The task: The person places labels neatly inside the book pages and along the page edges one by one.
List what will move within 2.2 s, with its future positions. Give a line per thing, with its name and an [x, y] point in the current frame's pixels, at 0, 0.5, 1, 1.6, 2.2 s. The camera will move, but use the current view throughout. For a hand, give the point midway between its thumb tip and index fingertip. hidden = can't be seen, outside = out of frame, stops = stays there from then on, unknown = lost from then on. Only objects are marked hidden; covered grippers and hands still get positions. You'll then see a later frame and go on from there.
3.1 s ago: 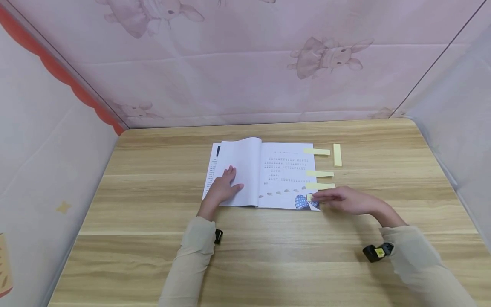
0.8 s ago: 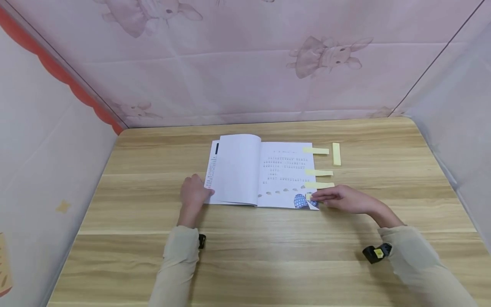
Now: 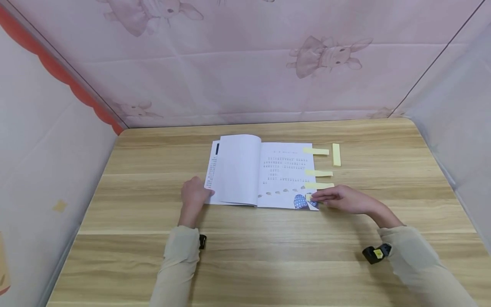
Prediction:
left hand: [205, 191] [206, 193] [207, 194] [209, 184] [219, 184]

